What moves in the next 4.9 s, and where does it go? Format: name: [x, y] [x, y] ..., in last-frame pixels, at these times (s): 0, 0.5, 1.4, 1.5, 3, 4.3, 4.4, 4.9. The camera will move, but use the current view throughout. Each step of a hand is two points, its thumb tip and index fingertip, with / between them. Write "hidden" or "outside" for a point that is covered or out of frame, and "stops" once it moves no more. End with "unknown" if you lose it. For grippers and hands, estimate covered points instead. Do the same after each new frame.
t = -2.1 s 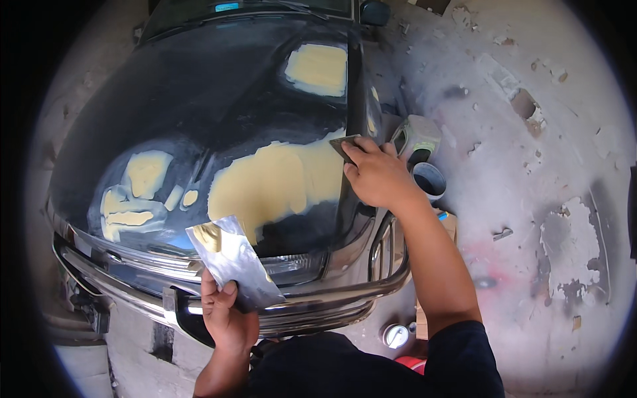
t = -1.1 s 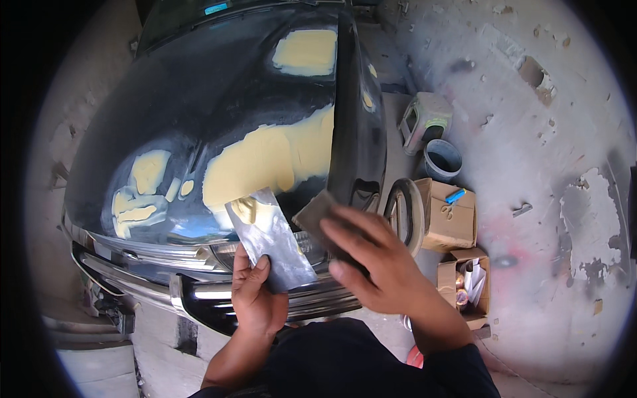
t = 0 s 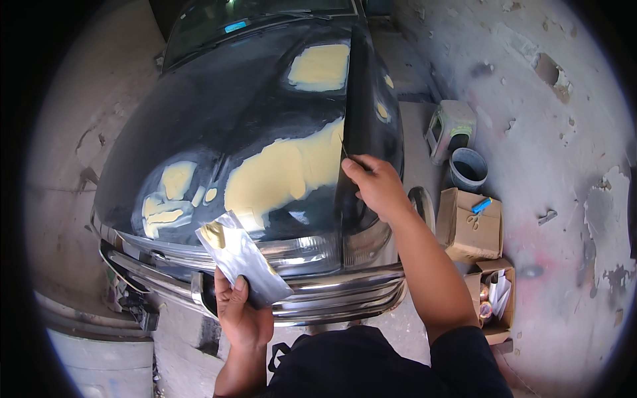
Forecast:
shiny metal putty plate with yellow filler: [243, 259] [242, 263] [295, 290] [290, 292] [246, 359] [260, 347] [259, 343] [230, 274]
metal putty spreader with dark grip: [348, 157] [373, 132] [288, 227] [281, 229] [250, 312] [305, 355] [302, 352] [269, 315]
left hand: [240, 281]/[225, 251] [242, 284]/[227, 255] [288, 311]/[292, 268] [280, 313]/[281, 270] [229, 365]/[246, 346] [257, 368]/[253, 349] [254, 362]/[255, 345] [237, 327]/[228, 286]
right hand: [346, 162]/[348, 164] [377, 124]/[369, 125] [354, 147]/[350, 138] [349, 141]/[347, 132] [266, 351]/[259, 309] [313, 355]/[320, 336] [308, 350]/[316, 330] [274, 313]/[278, 294]

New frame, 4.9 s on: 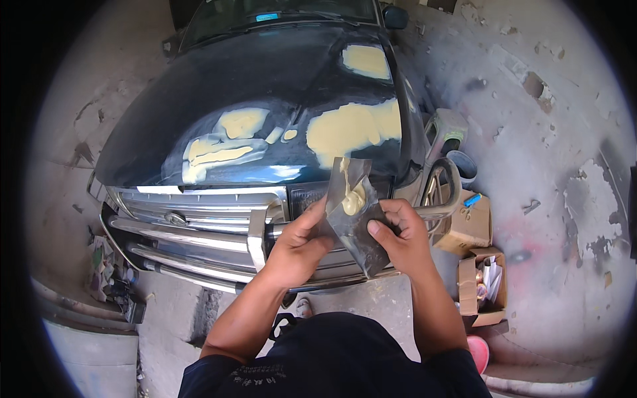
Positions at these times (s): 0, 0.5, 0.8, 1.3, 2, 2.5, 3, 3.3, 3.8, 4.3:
shiny metal putty plate with yellow filler: [344, 181] [319, 214] [313, 229] [273, 199] [275, 202] [272, 203] [275, 195] [256, 182] [245, 194] [250, 192]
metal putty spreader with dark grip: [363, 231] [360, 189] [347, 207] [375, 140] [345, 116] [346, 160] [326, 190] [318, 189] [325, 120] [333, 176]
left hand: [332, 244]/[339, 193] [301, 228]/[308, 201] [297, 235]/[306, 210] [266, 212]/[266, 190] [262, 221]/[268, 194] [261, 220]/[265, 194] [267, 211]/[268, 187] [249, 199]/[249, 175] [237, 209]/[238, 187] [241, 208]/[243, 185]
right hand: [372, 226]/[374, 209] [377, 215]/[371, 179] [364, 234]/[342, 211] [383, 155]/[379, 129] [350, 124]/[351, 111] [350, 180]/[348, 153] [323, 221]/[322, 184] [325, 214]/[317, 182] [333, 133]/[333, 117] [333, 199]/[333, 170]

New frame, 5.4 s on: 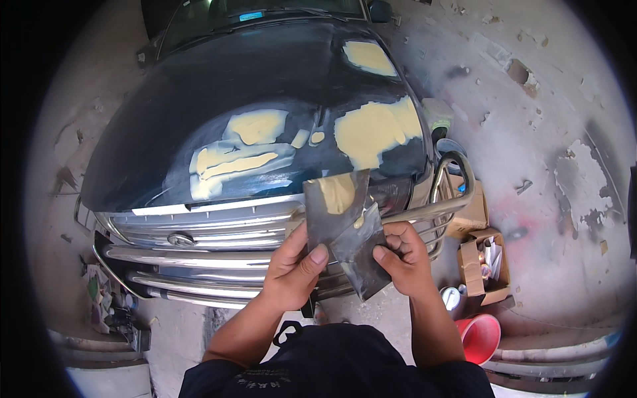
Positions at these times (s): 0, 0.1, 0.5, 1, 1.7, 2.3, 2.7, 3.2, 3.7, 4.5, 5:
shiny metal putty plate with yellow filler: [333, 211] [343, 223] [335, 284] [224, 250] [165, 232] [170, 234] [172, 235] [175, 237] stops
metal putty spreader with dark grip: [365, 252] [366, 256] [384, 270] [281, 215] [228, 177] [209, 144] [203, 176] [202, 209] [199, 187] [216, 142] [198, 197]
left hand: [322, 253]/[321, 210] [329, 267]/[336, 231] [310, 301]/[327, 279] [209, 271]/[211, 241] [159, 244]/[159, 224] [164, 247]/[165, 229] [166, 248]/[166, 230] stops
right hand: [375, 251]/[377, 233] [377, 254]/[379, 234] [396, 282]/[397, 255] [282, 257]/[269, 227] [228, 193]/[233, 165] [207, 150]/[221, 142] [201, 190]/[210, 172] [203, 225]/[204, 200] [197, 205]/[203, 181] [212, 154]/[225, 141] [198, 212]/[200, 188]

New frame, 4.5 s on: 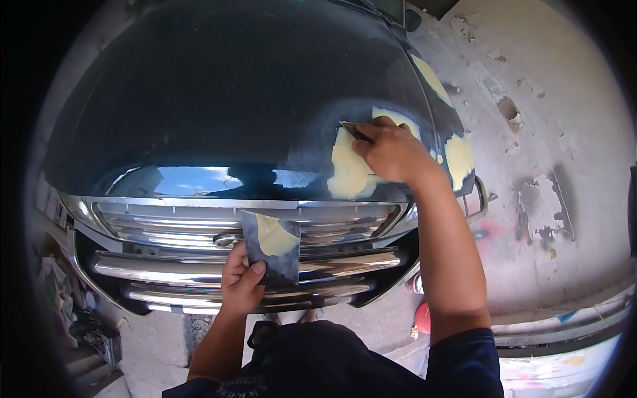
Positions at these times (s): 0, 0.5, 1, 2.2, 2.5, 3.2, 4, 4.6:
shiny metal putty plate with yellow filler: [272, 249] [270, 251] [270, 251] [267, 248] [266, 246] [265, 244] [348, 256] [264, 228]
metal putty spreader with dark grip: [355, 130] [350, 197] [331, 164] [339, 222] [374, 135] [354, 212] [411, 244] [374, 220]
left hand: [259, 266]/[257, 238] [258, 268]/[257, 239] [257, 270]/[255, 240] [255, 266]/[255, 237] [255, 264]/[254, 237] [256, 264]/[253, 235] [335, 278]/[334, 248] [260, 254]/[251, 219]
right hand: [359, 147]/[360, 133] [352, 216]/[354, 186] [334, 186]/[335, 159] [340, 239]/[341, 206] [378, 152]/[380, 134] [349, 238]/[356, 208] [408, 272]/[414, 248] [366, 244]/[373, 216]

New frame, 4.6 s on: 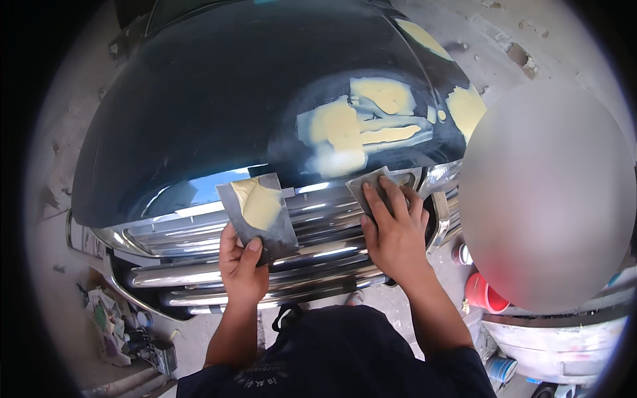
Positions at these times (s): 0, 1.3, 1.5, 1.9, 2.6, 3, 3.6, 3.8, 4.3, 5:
shiny metal putty plate with yellow filler: [257, 218] [276, 213] [250, 212] [247, 219] [272, 211] [287, 188] [359, 201] [353, 213] [350, 191] [302, 210]
metal putty spreader with dark grip: [372, 193] [336, 236] [356, 175] [346, 97] [371, 196] [408, 220] [381, 228] [416, 208] [425, 157] [387, 91]
left hand: [255, 243]/[245, 212] [266, 238]/[263, 202] [243, 237]/[240, 201] [240, 242]/[235, 212] [265, 233]/[260, 202] [285, 222]/[270, 183] [336, 236]/[357, 206] [326, 232]/[341, 209] [335, 209]/[338, 182] [292, 226]/[291, 202]
right hand: [370, 220]/[369, 188] [339, 272]/[328, 243] [363, 206]/[358, 171] [358, 111]/[357, 94] [370, 223]/[372, 191] [405, 241]/[398, 211] [391, 228]/[395, 203] [425, 222]/[431, 188] [411, 199]/[417, 161] [396, 96]/[391, 86]

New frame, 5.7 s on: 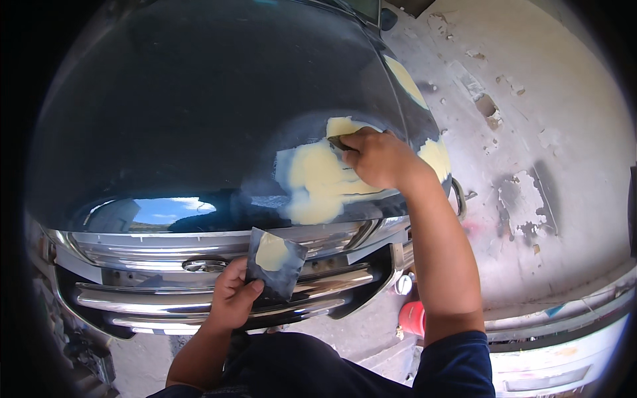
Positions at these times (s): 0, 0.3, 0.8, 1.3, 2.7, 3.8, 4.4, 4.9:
shiny metal putty plate with yellow filler: [275, 264] [272, 263] [269, 263] [281, 256] [244, 256] [350, 253] [336, 279] [334, 240]
metal putty spreader with dark grip: [341, 143] [347, 171] [352, 210] [349, 255] [342, 215] [353, 283] [385, 265] [367, 248]
left hand: [259, 284]/[261, 257] [257, 285]/[257, 256] [254, 284]/[254, 254] [270, 279]/[270, 247] [238, 278]/[235, 243] [328, 292]/[338, 249] [316, 285]/[325, 259] [319, 264]/[317, 236]
right hand: [352, 153]/[345, 142] [355, 189]/[353, 170] [348, 234]/[353, 206] [340, 293]/[344, 258] [340, 241]/[344, 209] [359, 287]/[364, 267] [395, 291]/[386, 273] [365, 276]/[371, 250]

